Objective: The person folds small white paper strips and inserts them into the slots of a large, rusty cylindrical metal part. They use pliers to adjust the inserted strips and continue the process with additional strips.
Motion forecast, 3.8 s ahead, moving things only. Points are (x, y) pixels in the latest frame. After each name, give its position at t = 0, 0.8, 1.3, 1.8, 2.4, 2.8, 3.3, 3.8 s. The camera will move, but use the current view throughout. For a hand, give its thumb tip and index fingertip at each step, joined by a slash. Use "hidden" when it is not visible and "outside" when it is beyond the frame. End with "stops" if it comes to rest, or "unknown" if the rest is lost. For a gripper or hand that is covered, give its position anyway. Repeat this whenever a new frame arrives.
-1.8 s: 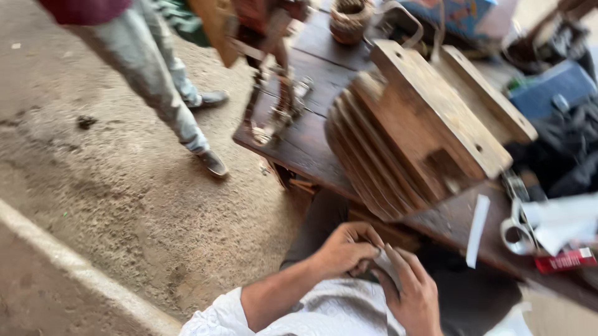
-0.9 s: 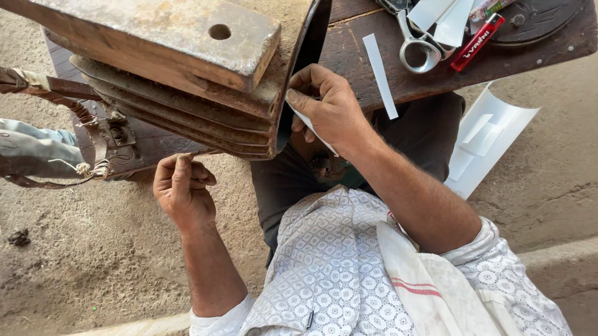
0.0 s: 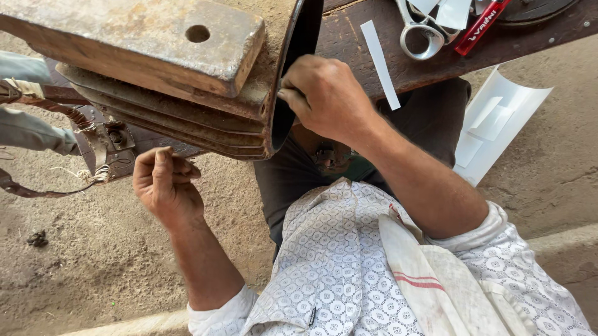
large rusty finned metal motor housing: (178, 67) (178, 67) (178, 67) (178, 67) (178, 67) (178, 67) (211, 67) (167, 50)
small white paper strip: (290, 85) (291, 85) (283, 84) (268, 83) (265, 81) (265, 81) (234, 94) (196, 110)
left hand: (161, 153)/(167, 153) (144, 149)/(149, 150) (133, 142)/(136, 147) (84, 59)/(83, 42) outside outside (189, 103)/(188, 86) (208, 121)/(185, 103)
right hand: (280, 92)/(289, 89) (299, 112)/(307, 89) (286, 92)/(296, 92) (273, 87)/(281, 82) (269, 86)/(279, 78) (272, 86)/(281, 79) outside outside

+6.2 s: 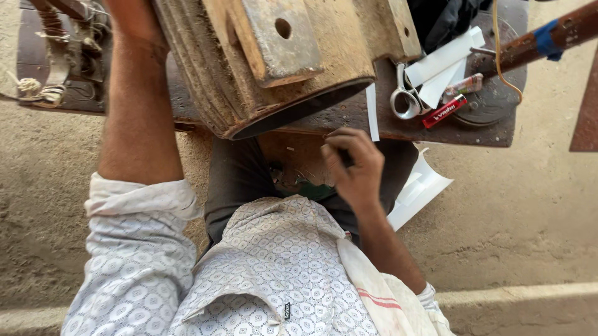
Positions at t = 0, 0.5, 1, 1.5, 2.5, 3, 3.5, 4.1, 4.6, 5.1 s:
small white paper strip: hidden hidden hidden (425, 76) (354, 174) (310, 209) (308, 221) (309, 217) (301, 210) (297, 167)
right hand: (327, 145)/(331, 141) (346, 136)/(351, 132) (416, 111)/(418, 108) (404, 76)/(424, 67) (382, 155)/(391, 148) (323, 171)/(320, 162) (320, 181)/(319, 171) (315, 178)/(317, 173) (313, 175)/(314, 171) (306, 163)/(309, 160)

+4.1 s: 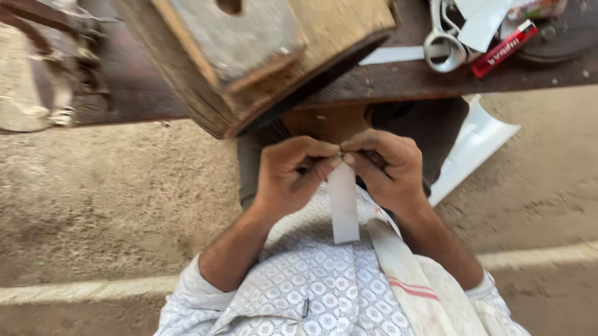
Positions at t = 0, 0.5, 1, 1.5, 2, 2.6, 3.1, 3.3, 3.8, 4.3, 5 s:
small white paper strip: (343, 200) (333, 192) (323, 145) (322, 200) (321, 172) (315, 144) (347, 163) (337, 174) (334, 199) (337, 197) (338, 191)
left hand: (339, 162)/(336, 152) (337, 155)/(330, 155) (318, 141)/(312, 142) (330, 162)/(331, 161) (329, 166)/(320, 162) (323, 158)/(315, 151) (335, 173)/(327, 137) (327, 150)/(324, 124) (323, 159)/(330, 158) (336, 165)/(335, 147) (332, 153)/(331, 148)
right hand: (345, 155)/(347, 149) (343, 151)/(344, 147) (334, 138)/(336, 135) (339, 168)/(333, 157) (328, 165)/(328, 154) (347, 131)/(346, 128) (347, 152)/(363, 137) (336, 164)/(354, 133) (346, 164)/(337, 151) (346, 159)/(345, 148) (338, 150)/(338, 144)

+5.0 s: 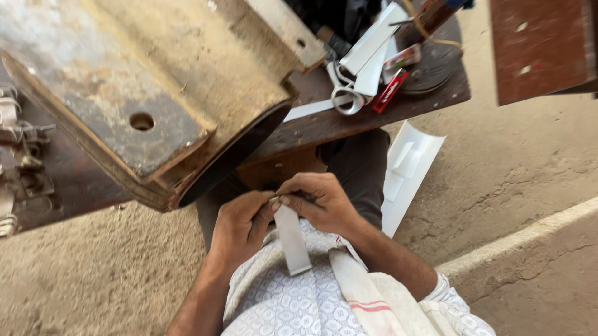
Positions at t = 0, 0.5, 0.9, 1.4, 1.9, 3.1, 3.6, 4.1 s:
large rusty finned metal motor housing: (154, 89) (154, 89) (154, 89) (154, 89) (154, 89) (154, 89) (160, 117) (167, 148)
small white paper strip: (292, 236) (272, 229) (269, 236) (276, 223) hidden (280, 203) (257, 183) (272, 211)
left hand: (278, 202)/(277, 198) (262, 194)/(260, 200) (256, 199)/(263, 201) (270, 207)/(268, 207) (277, 198)/(266, 209) (220, 238)/(213, 227) unknown
right hand: (284, 199)/(283, 194) (274, 196)/(277, 190) (279, 200)/(272, 190) (277, 205)/(275, 199) (286, 191)/(284, 184) (275, 212)/(275, 189) (260, 193)/(257, 170) (255, 181)/(255, 168)

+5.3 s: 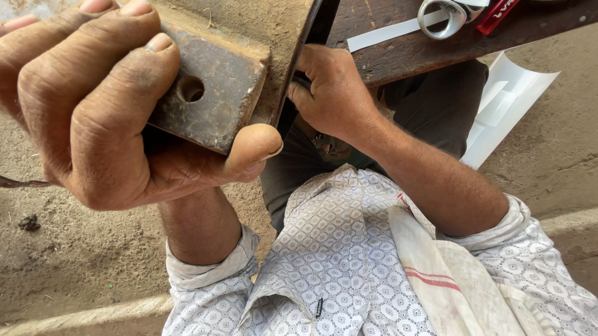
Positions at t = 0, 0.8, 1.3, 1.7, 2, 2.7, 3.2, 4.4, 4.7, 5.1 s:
large rusty finned metal motor housing: (196, 65) (193, 65) (197, 65) (194, 65) (193, 66) (184, 48) (211, 22) (192, 36) (191, 37) (186, 35)
small white paper strip: hidden (303, 83) (297, 83) (288, 81) (293, 82) (305, 85) (311, 71) (289, 68) (284, 67) (279, 65)
left hand: (257, 159)/(170, 60) (253, 165)/(154, 60) (259, 160)/(160, 59) (261, 149)/(171, 65) (261, 158)/(172, 67) (231, 199)/(156, 67) outside outside outside outside
right hand: (285, 85)/(276, 63) (284, 77)/(278, 63) (274, 79)/(280, 72) (288, 96)/(293, 86) (281, 87)/(288, 82) (310, 113)/(314, 85) (319, 90)/(324, 84) (294, 75)/(299, 67) (287, 72)/(290, 66) (284, 74)/(292, 66)

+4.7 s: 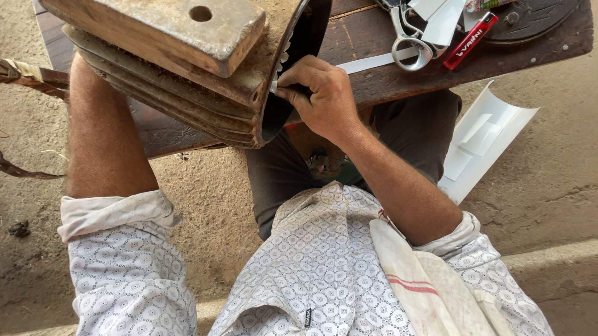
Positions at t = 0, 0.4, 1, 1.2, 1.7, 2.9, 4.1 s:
large rusty finned metal motor housing: (196, 58) (193, 56) (202, 62) (208, 65) (197, 58) (187, 57) (113, 30)
left hand: outside/(135, 7) outside/(132, 9) (131, 9)/(139, 14) (139, 16)/(145, 19) (124, 22)/(125, 21) (55, 87)/(54, 61) outside
right hand: (277, 91)/(279, 86) (274, 93)/(282, 87) (277, 77)/(286, 64) (282, 81)/(290, 69) (286, 84)/(298, 77) outside (185, 104)/(206, 40)

